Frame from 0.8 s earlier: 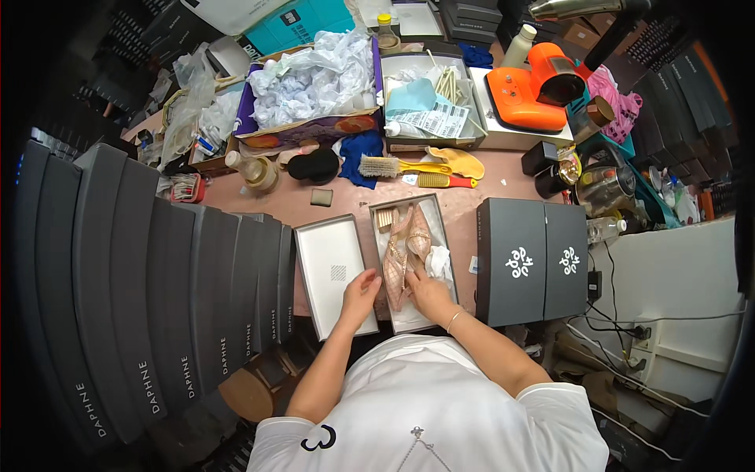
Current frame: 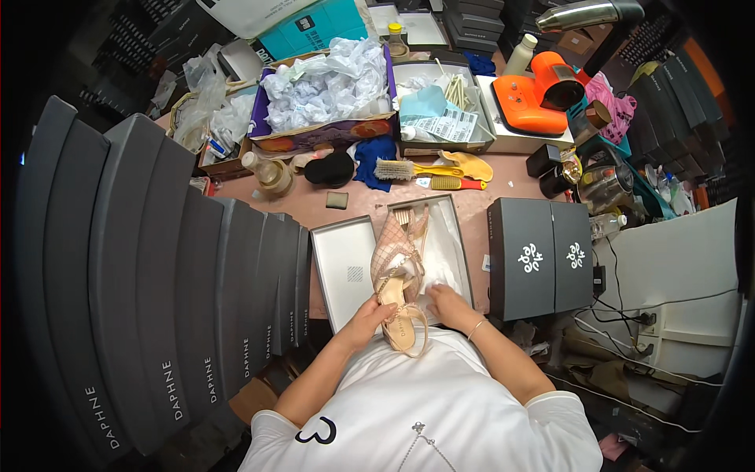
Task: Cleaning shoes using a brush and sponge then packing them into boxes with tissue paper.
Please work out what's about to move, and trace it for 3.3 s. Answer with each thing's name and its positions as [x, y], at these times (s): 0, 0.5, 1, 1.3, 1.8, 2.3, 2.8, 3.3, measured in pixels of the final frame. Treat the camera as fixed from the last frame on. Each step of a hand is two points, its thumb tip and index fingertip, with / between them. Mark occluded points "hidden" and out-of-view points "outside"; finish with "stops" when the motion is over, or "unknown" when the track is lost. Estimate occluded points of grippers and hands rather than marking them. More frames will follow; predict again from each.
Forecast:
pink pointed slingback shoe: [396, 277] [368, 289] [368, 301] [352, 270] stops
pink pointed slingback shoe: [415, 230] [415, 230] [415, 230] [410, 249] [410, 258] [371, 266] [381, 285] [389, 287]
left hand: [391, 301]/[399, 290] [371, 302]/[398, 289] [373, 309]/[390, 324] [337, 275]/[334, 267] [395, 257]/[404, 251] [348, 265]/[382, 256] [361, 278]/[388, 273] [368, 274]/[398, 272]
right hand: [429, 304]/[429, 292] [406, 278]/[404, 230] [383, 305]/[381, 256] [410, 287]/[419, 255] [407, 281]/[407, 268] [402, 292]/[397, 276] [389, 294]/[388, 283] [398, 330]/[394, 319]

